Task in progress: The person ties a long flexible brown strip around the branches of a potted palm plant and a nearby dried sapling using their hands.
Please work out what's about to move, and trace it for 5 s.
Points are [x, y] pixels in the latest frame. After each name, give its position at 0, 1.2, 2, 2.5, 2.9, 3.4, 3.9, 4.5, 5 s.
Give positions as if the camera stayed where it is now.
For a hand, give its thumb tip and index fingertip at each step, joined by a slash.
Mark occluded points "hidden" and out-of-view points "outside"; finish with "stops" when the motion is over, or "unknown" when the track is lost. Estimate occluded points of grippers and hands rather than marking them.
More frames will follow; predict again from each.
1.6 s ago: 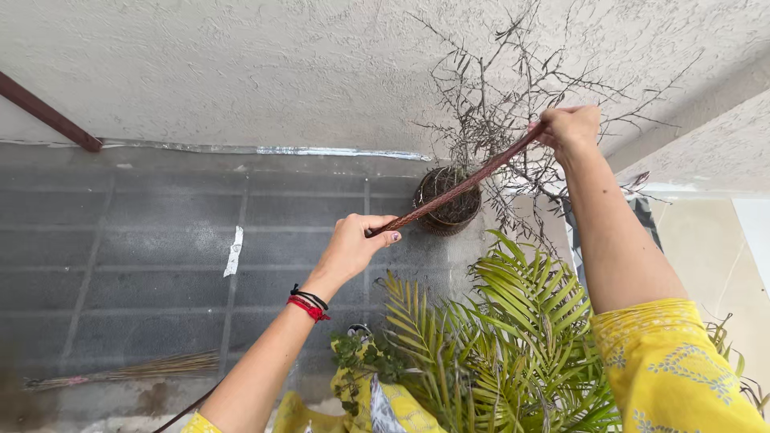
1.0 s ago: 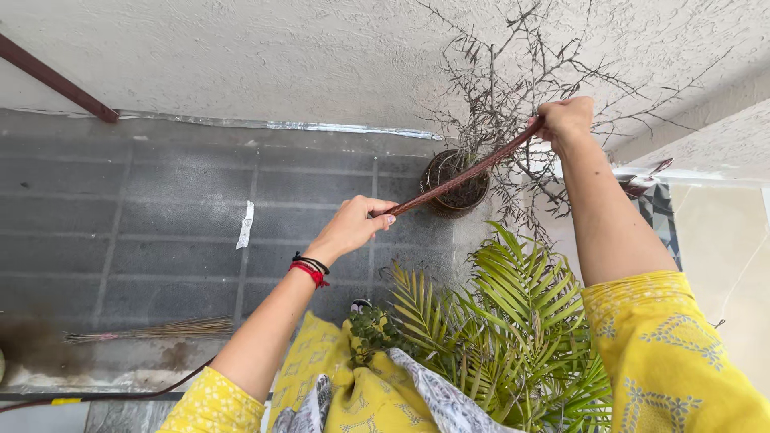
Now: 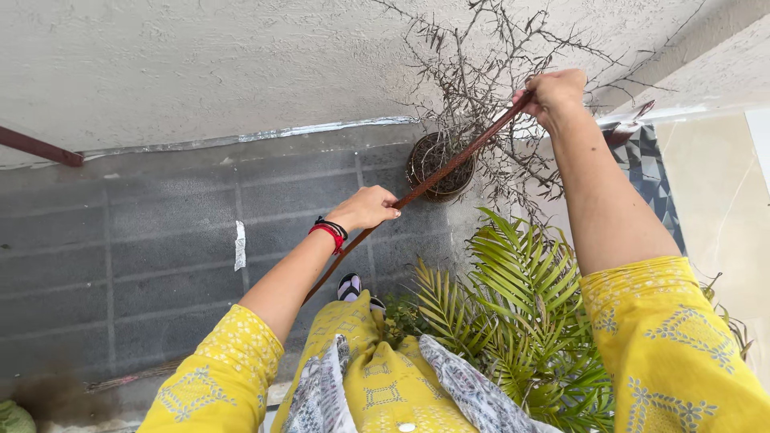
long brown flexible hose: [450, 167] [462, 202] [506, 111] [505, 107] [492, 125] [484, 125] [489, 120] [488, 129] [487, 147]
left hand: [398, 213]/[395, 207] [513, 150]/[514, 140] [500, 120]/[516, 100] [492, 121]/[510, 102] [473, 138]/[493, 122] [466, 139]/[482, 122] [476, 134]/[486, 115] [475, 141]/[487, 124] [475, 159]/[487, 146]
right hand: [531, 79]/[531, 82] [548, 111]/[581, 90] [532, 87]/[521, 100] [524, 105]/[514, 101] [533, 105]/[533, 109] [509, 122]/[500, 115] [510, 121]/[501, 112] [511, 131]/[500, 122] [509, 151]/[498, 142]

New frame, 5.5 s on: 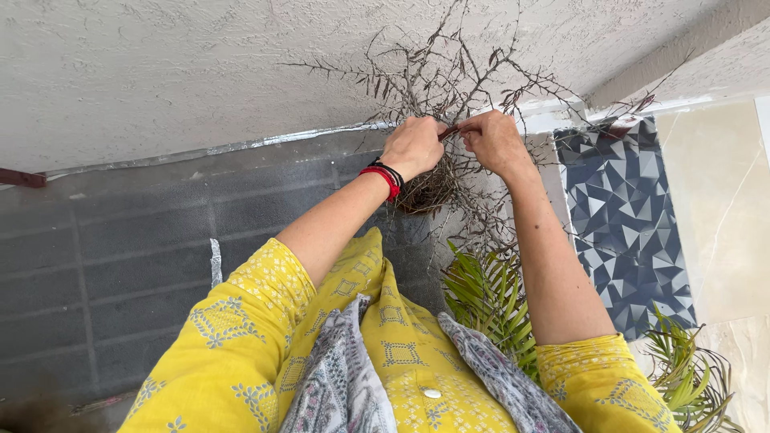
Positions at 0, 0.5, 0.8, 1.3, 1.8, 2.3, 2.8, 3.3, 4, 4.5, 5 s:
long brown flexible hose: [446, 132] [440, 132] [437, 126] [439, 117] [428, 104] [430, 80] [431, 56] [431, 57] [434, 63] [442, 71] [437, 64]
left hand: [433, 144]/[447, 129] [423, 137]/[437, 127] [417, 132]/[436, 124] [424, 118]/[441, 114] [411, 107]/[430, 100] [415, 80]/[430, 66] [417, 68]/[431, 52] [424, 66]/[432, 54] [424, 76]/[436, 61] stops
right hand: [471, 134]/[461, 128] [462, 135]/[453, 130] [459, 129]/[449, 125] [461, 120]/[455, 114] [452, 105]/[446, 100] [454, 75]/[443, 73] [462, 52]/[452, 46] [462, 55]/[455, 49] [463, 59]/[455, 51] [462, 64]/[456, 63] [472, 48]/[466, 44]

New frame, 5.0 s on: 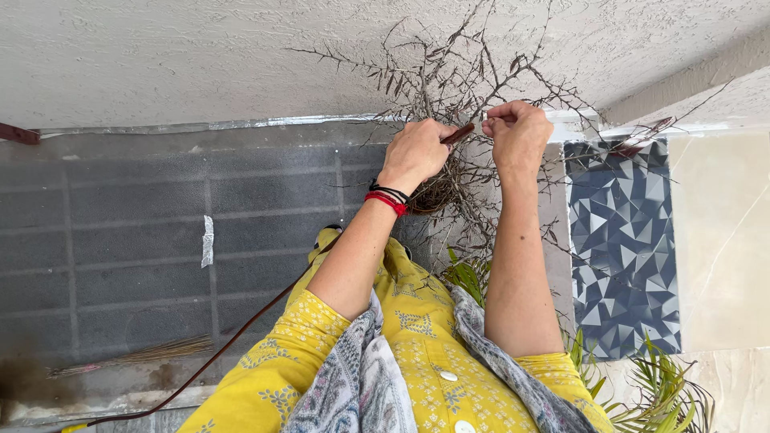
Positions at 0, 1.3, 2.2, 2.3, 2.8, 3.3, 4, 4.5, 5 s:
right hand: [497, 119]/[491, 114] [504, 108]/[495, 104] [468, 154]/[465, 152] [468, 148]/[465, 145] [482, 133]/[477, 127] [476, 134]/[472, 129] [484, 136]/[477, 129] [485, 135]/[478, 128] [478, 136]/[475, 129]

